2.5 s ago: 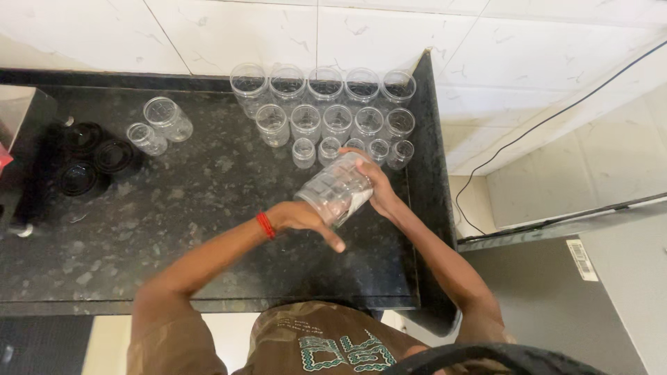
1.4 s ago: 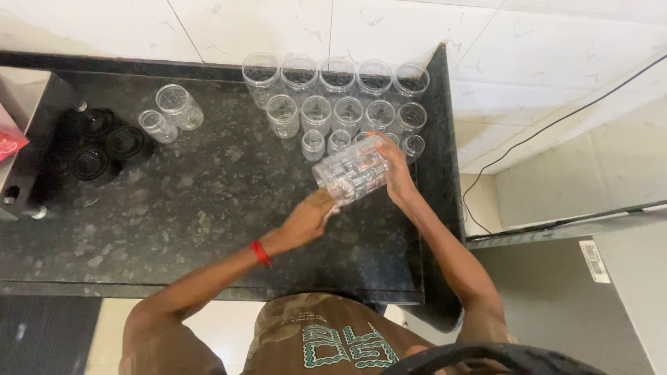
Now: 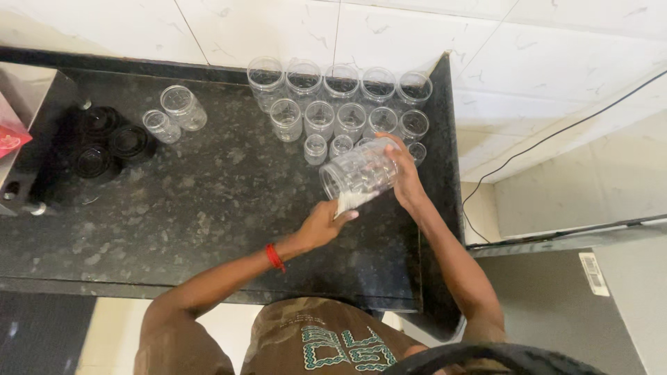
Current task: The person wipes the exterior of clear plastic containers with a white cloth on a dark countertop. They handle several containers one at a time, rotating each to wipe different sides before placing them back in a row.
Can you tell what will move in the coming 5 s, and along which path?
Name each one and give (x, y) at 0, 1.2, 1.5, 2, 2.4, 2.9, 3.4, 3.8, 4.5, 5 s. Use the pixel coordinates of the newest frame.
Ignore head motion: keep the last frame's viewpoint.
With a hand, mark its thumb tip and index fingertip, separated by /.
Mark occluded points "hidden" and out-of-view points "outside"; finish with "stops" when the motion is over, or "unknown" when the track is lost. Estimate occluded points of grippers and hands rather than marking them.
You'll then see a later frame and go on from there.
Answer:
large clear plastic jar: (360, 174) (352, 192) (348, 186) (379, 169) (379, 159) (370, 170) (364, 171) (354, 179) stops
small white cloth: (352, 201) (368, 206) (354, 191) (354, 203) (359, 187) (359, 194) (366, 178) (368, 173) (373, 151) (368, 157)
left hand: (350, 215)/(355, 200) (353, 241)/(351, 225) (345, 205)/(363, 188) (350, 216)/(369, 199) (364, 198)/(371, 188) (356, 206)/(367, 195) (367, 185)/(367, 169) (368, 172)/(371, 160) (361, 180)/(373, 168) (371, 187)/(377, 167)
right hand: (387, 149)/(377, 136) (380, 161)/(354, 149) (367, 168)/(360, 145) (415, 136)/(396, 122) (416, 135)/(399, 126) (399, 142)/(384, 133) (394, 145)/(381, 139) (382, 152)/(368, 142) stops

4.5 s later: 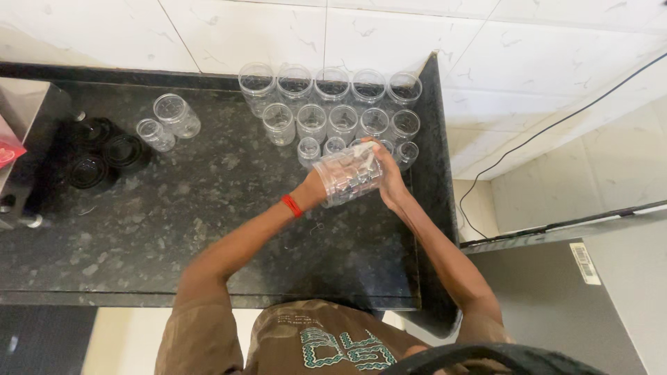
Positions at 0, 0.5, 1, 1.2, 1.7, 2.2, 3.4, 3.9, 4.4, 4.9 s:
large clear plastic jar: (348, 174) (345, 178) (340, 182) (343, 187) (346, 180) (346, 185) (311, 209) (274, 198) (246, 210) (245, 202)
small white cloth: (364, 153) (359, 159) (358, 169) (362, 165) (345, 171) (343, 177) (302, 219) (263, 221) (256, 214) (250, 206)
left hand: (353, 182)/(364, 170) (363, 189)/(368, 169) (354, 181)/(357, 162) (359, 191)/(361, 172) (330, 207)/(351, 184) (337, 203)/(355, 184) (279, 244)/(300, 223) (255, 235)/(265, 214) (246, 249)/(272, 209) (238, 231)/(263, 211)
right hand: (376, 149)/(362, 143) (374, 151)/(361, 142) (363, 159)/(353, 144) (364, 158)/(351, 146) (370, 153)/(357, 142) (368, 158)/(355, 147) (338, 181)/(322, 176) (298, 171)/(287, 157) (256, 179)/(246, 162) (259, 173)/(252, 159)

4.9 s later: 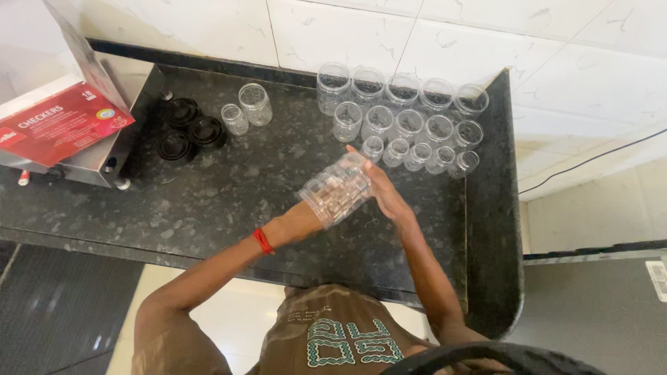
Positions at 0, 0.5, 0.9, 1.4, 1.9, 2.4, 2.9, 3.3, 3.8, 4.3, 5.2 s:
large clear plastic jar: (338, 191) (342, 188) (339, 184) (331, 193) (301, 135) (296, 88) (301, 79) stops
medium clear plastic jar: (255, 104) (255, 104) (255, 104) (255, 104) (255, 104) (255, 104) (255, 104) (254, 99) (272, 109) (345, 186) (393, 183)
small white cloth: (342, 195) (327, 211) (321, 203) (314, 210) (294, 144) (297, 91) (301, 79) (273, 84) (284, 117) (337, 191) (373, 184)
left hand: (326, 217)/(356, 200) (324, 226)/(338, 203) (334, 213)/(334, 202) (320, 213)/(317, 203) (285, 153)/(296, 137) (290, 92)/(294, 86) (295, 80)/(301, 67) (271, 97)/(271, 79) (275, 113)/(278, 106) (329, 194)/(348, 185) (372, 192)/(383, 166)
right hand: (367, 165)/(350, 151) (373, 160)/(357, 153) (372, 161)/(355, 154) (363, 174)/(345, 168) (342, 193)/(334, 193) (347, 199)/(338, 197) (348, 202)/(341, 200) (347, 199)/(341, 198) (353, 199)/(351, 195) (344, 199)/(352, 181) (405, 180)/(420, 169)

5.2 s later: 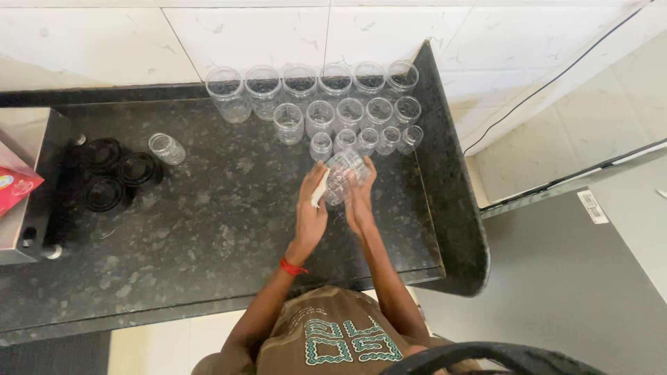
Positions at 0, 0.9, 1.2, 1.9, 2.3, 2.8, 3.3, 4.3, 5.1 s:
medium clear plastic jar: (345, 175) (355, 177) (350, 182) (342, 191) (342, 189) (351, 181) (343, 185) (346, 186) (351, 179)
small white cloth: (320, 189) (355, 188) (342, 170) (334, 166) (330, 164) (341, 174) (328, 161) (334, 164) (331, 173)
left hand: (322, 196)/(324, 168) (352, 184)/(343, 154) (344, 177)/(332, 149) (336, 175)/(325, 149) (334, 172)/(321, 149) (343, 184)/(328, 156) (327, 161)/(321, 146) (333, 168)/(327, 147) (327, 178)/(330, 164)
right hand: (351, 174)/(365, 158) (364, 170)/(363, 157) (362, 167)/(353, 156) (345, 178)/(343, 169) (352, 175)/(344, 165) (367, 168)/(345, 165) (361, 172)/(345, 162) (352, 174)/(352, 159) (369, 168)/(353, 157)

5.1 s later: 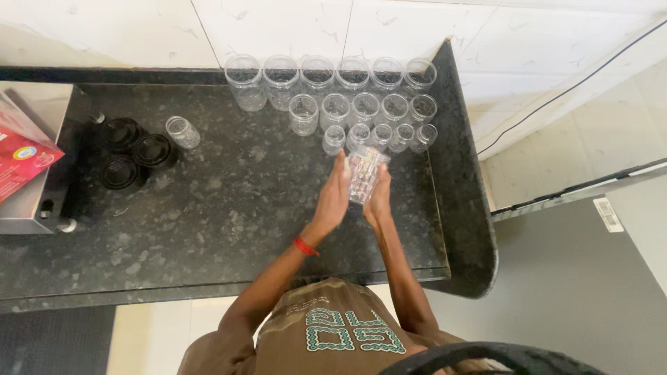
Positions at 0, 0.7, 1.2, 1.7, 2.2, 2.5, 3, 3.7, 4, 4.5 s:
medium clear plastic jar: (364, 175) (357, 170) (360, 175) (354, 174) (355, 175) (350, 171) (355, 176) (366, 167) (355, 167) (364, 169)
small white cloth: (347, 167) (358, 183) (344, 164) (343, 154) (341, 144) (331, 159) (348, 153) (360, 184) (342, 152) (360, 153)
left hand: (343, 171)/(346, 158) (362, 191)/(356, 163) (343, 169)/(342, 149) (335, 162)/(333, 143) (340, 154)/(338, 136) (338, 156)/(331, 144) (348, 165)/(346, 141) (356, 186)/(360, 163) (339, 157)/(339, 136) (357, 169)/(359, 149)
right hand: (385, 165)/(368, 153) (370, 163)/(362, 159) (377, 167)/(369, 153) (375, 166)/(363, 153) (375, 167)/(360, 155) (374, 162)/(363, 151) (372, 163)/(359, 152) (388, 160)/(370, 156) (377, 160)/(360, 152) (383, 161)/(363, 153)

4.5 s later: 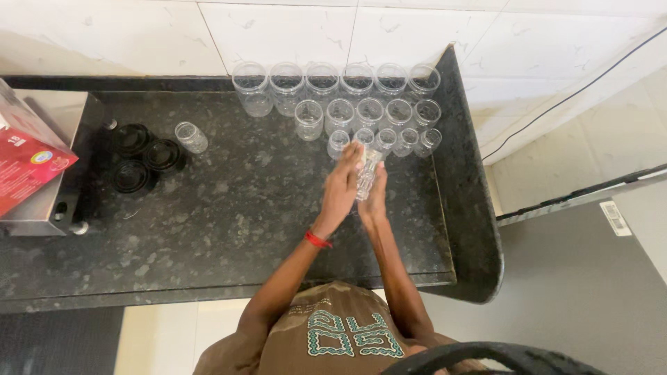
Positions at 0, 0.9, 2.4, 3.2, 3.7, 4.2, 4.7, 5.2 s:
medium clear plastic jar: (365, 173) (358, 171) (354, 171) (359, 168) (357, 168) (354, 173) (360, 160) (359, 163)
small white cloth: (361, 157) (342, 159) (342, 155) (353, 190) (344, 175) (332, 181) (351, 178) (355, 179)
left hand: (357, 173)/(359, 153) (337, 158)/(341, 146) (339, 159)/(340, 141) (345, 196)/(347, 175) (336, 181)/(335, 160) (325, 163)/(345, 163) (356, 190)/(343, 161) (350, 192)/(352, 172)
right hand: (383, 165)/(364, 157) (385, 163)/(359, 155) (380, 166)/(356, 156) (382, 163)/(357, 155) (377, 164)/(356, 155) (377, 175)/(365, 151) (364, 181)/(368, 150) (383, 157)/(358, 150)

